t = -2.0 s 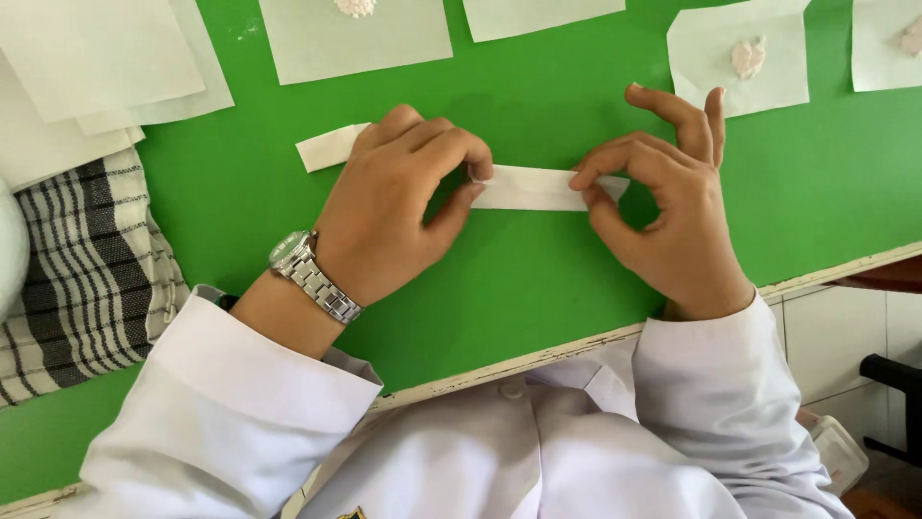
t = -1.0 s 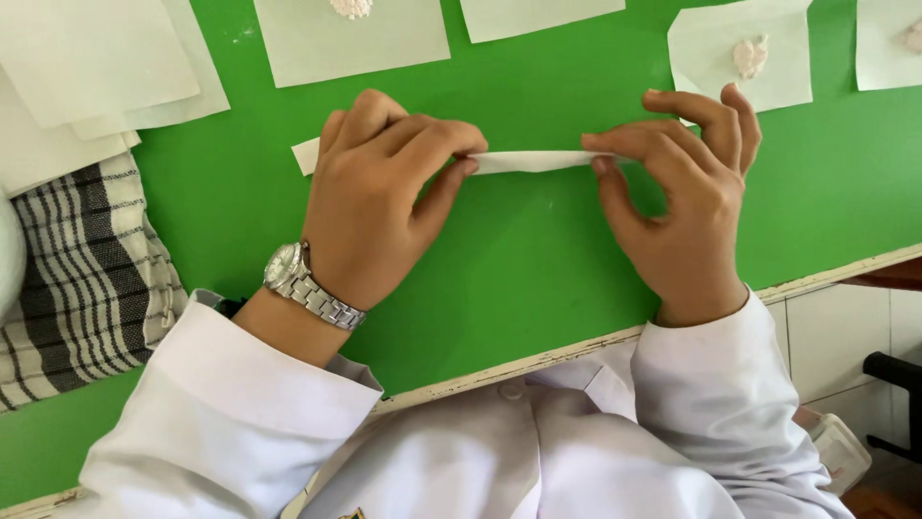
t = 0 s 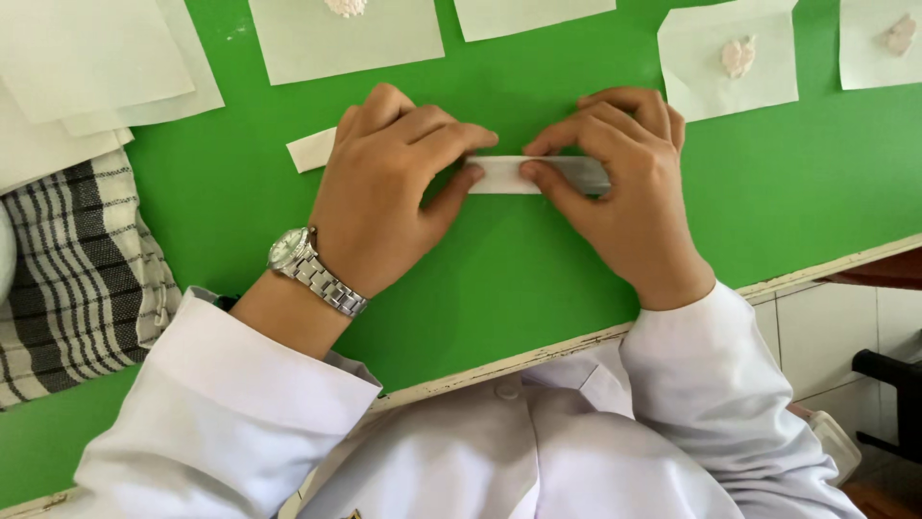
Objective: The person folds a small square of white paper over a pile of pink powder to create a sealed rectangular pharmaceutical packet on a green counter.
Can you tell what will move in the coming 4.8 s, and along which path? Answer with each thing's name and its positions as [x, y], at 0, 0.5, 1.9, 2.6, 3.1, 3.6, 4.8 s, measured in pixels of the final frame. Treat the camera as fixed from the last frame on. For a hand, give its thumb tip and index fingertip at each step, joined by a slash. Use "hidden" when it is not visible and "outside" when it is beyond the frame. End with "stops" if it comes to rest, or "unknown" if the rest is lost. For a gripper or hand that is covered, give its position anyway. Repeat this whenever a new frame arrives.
folded white paper packet: [530, 174] [528, 177] [535, 155] [534, 153] [534, 154] [534, 158] [506, 177]
left hand: [477, 164]/[490, 142] [466, 162]/[477, 161] [469, 145]/[474, 129] [467, 143]/[471, 128] [468, 148]/[473, 127] [472, 147]/[477, 124] [466, 157]/[476, 160]
right hand: [522, 164]/[539, 153] [540, 157]/[532, 158] [523, 181]/[521, 135] [524, 179]/[526, 129] [520, 184]/[524, 130] [559, 144]/[549, 131] [524, 146]/[532, 164]

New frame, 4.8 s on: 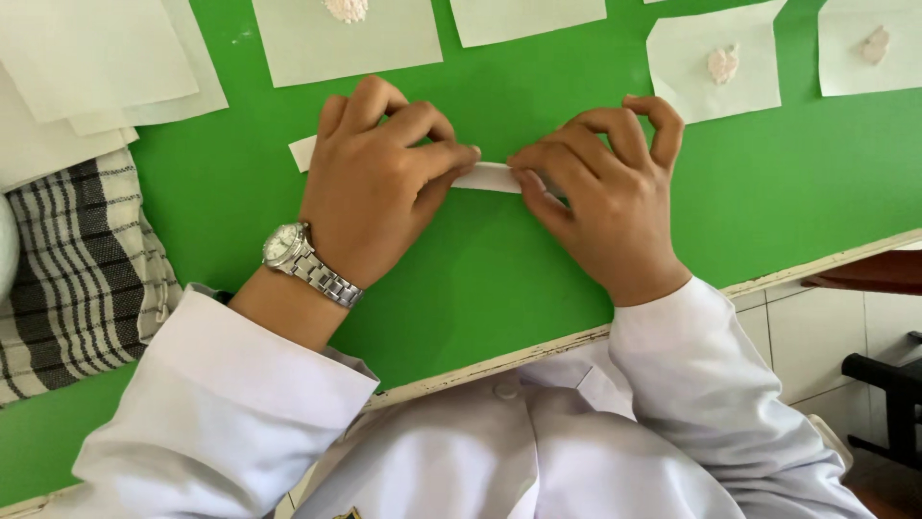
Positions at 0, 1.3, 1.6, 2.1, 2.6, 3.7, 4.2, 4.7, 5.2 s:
folded white paper packet: [501, 177] [470, 183] [469, 183] [470, 183] [491, 192] [519, 199] [520, 198] [494, 188] [491, 188]
left hand: [463, 158]/[472, 161] [438, 176]/[445, 179] [424, 169]/[425, 181] [448, 197]/[434, 192] [450, 217]/[451, 199] [473, 246]/[482, 177] [474, 262]/[469, 182] [471, 279]/[464, 190] [474, 269]/[463, 225]
right hand: [518, 148]/[527, 165] [494, 195]/[476, 186] [494, 194]/[476, 187] [495, 192]/[477, 185] [535, 200]/[507, 184] [561, 208]/[536, 196] [559, 207]/[538, 194] [534, 208]/[506, 185] [533, 207]/[505, 184]

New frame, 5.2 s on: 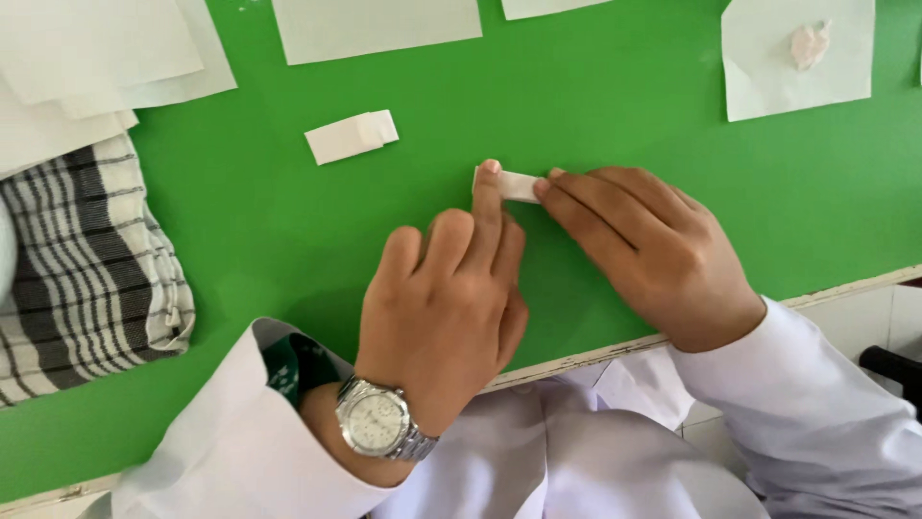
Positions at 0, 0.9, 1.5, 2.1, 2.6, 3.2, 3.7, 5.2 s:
folded white paper packet: [529, 189] [562, 193] [562, 196] [567, 192] [565, 168] [547, 185] [557, 198] [533, 194]
left hand: [504, 277]/[495, 228] [499, 278]/[490, 228] [495, 285]/[504, 202] [535, 307]/[501, 207] [568, 344]/[507, 210] [556, 329]/[493, 192] [577, 345]/[533, 198] [593, 367]/[561, 208]
right hand: [576, 213]/[545, 185] [687, 187]/[634, 179] [568, 227]/[528, 189] [633, 206]/[656, 165] [611, 198]/[612, 120] [564, 206]/[538, 198] [603, 212]/[571, 209] [584, 204]/[571, 203]

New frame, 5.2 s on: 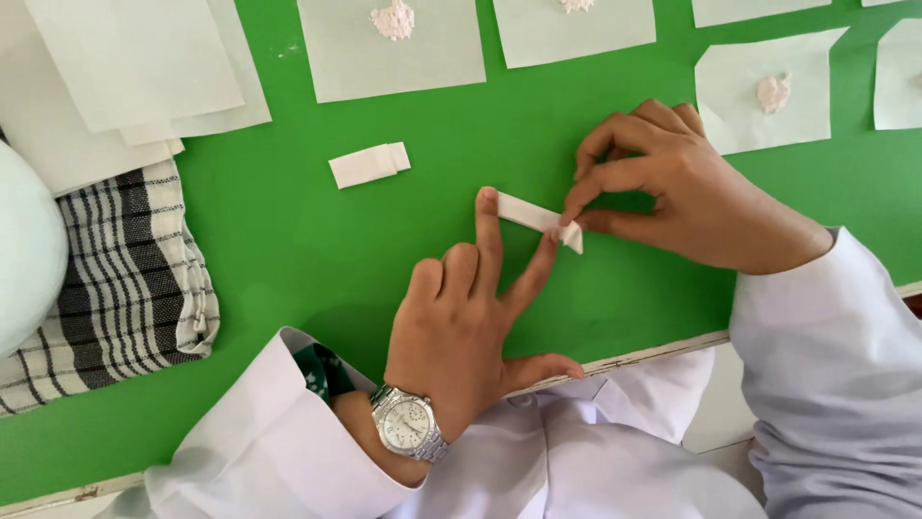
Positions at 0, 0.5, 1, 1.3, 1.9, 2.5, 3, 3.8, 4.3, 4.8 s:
folded white paper packet: [533, 216] [528, 214] [525, 214] [526, 213] [526, 212] [530, 212] [530, 210] [604, 300] [625, 338] [614, 361]
left hand: [588, 376]/[558, 229] [586, 373]/[557, 232] [586, 379]/[538, 236] [587, 372]/[553, 224] [588, 373]/[561, 228] [588, 370]/[565, 227] [592, 374]/[568, 228] [584, 489]/[627, 337] [596, 515]/[645, 384] [639, 412]/[636, 349]
right hand: [579, 226]/[567, 225] [569, 231]/[555, 197] [554, 225]/[550, 207] [550, 222]/[546, 200] [569, 219]/[556, 204] [568, 213]/[571, 197] [565, 216]/[561, 198] [623, 325]/[633, 316] [629, 373]/[653, 370] [613, 371]/[639, 388]

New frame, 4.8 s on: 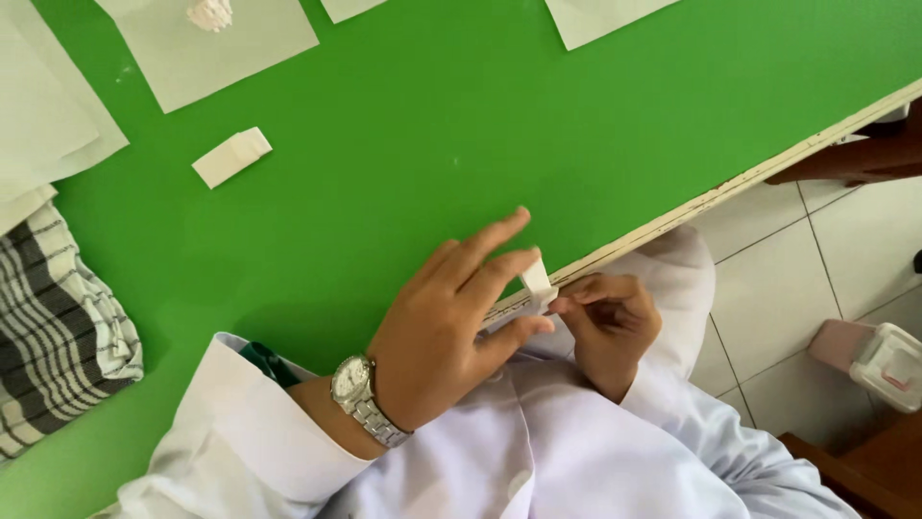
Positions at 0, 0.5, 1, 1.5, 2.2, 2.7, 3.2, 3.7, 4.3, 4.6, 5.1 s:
folded white paper packet: [537, 283] [524, 247] [432, 132] [432, 114] [439, 100] [456, 95] [442, 99] [437, 104] [439, 102] [442, 103] [448, 96]
left hand: [550, 320]/[533, 259] [490, 284]/[494, 255] [380, 160]/[349, 112] [387, 160]/[362, 125] [398, 166]/[376, 126] [398, 168]/[381, 132] [397, 164]/[382, 131] [399, 164]/[381, 133] [398, 167]/[384, 138] [398, 169]/[386, 141] [427, 197]/[419, 173]
right hand: [556, 296]/[584, 305] [510, 239]/[513, 238] [440, 141]/[445, 120] [441, 119]/[446, 110] [466, 97]/[462, 100] [474, 95]/[470, 101] [461, 103]/[452, 100] [453, 106]/[452, 105] [457, 104]/[450, 102] [459, 106]/[453, 100] [468, 102]/[463, 96]

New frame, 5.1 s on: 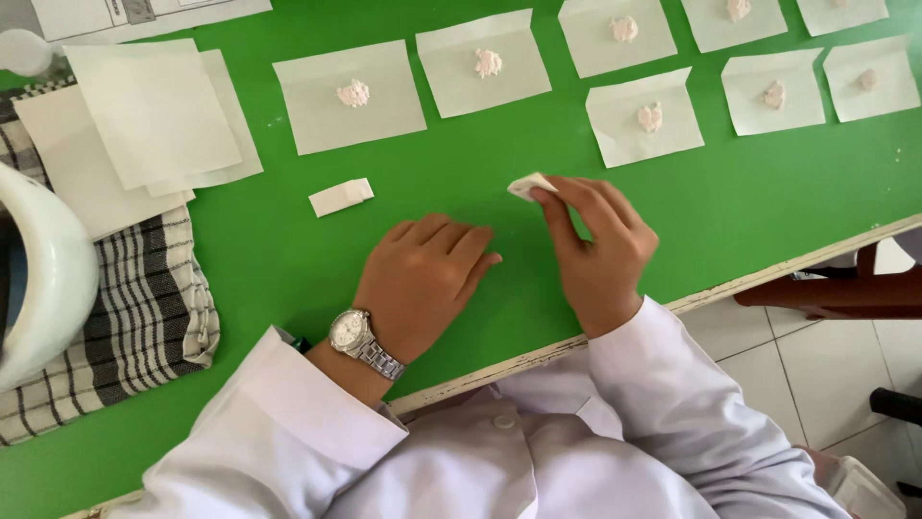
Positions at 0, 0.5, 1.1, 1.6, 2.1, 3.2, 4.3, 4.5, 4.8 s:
folded white paper packet: [529, 185] [515, 188] [522, 183] [525, 225] [517, 245] [532, 319] [518, 285] [513, 278] [518, 278]
left hand: [488, 256]/[487, 235] [487, 255]/[488, 242] [494, 247]/[478, 202] [503, 257]/[505, 237] [506, 267]/[508, 242] [522, 313]/[497, 351] [524, 306]/[527, 272] [525, 303]/[522, 265] [512, 288]/[503, 279]
right hand: [542, 191]/[541, 187] [525, 193]/[525, 189] [530, 191]/[533, 191] [520, 240]/[531, 199] [504, 257]/[513, 229] [559, 315]/[550, 326] [558, 282]/[554, 291] [550, 272]/[545, 279] [558, 269]/[551, 278]

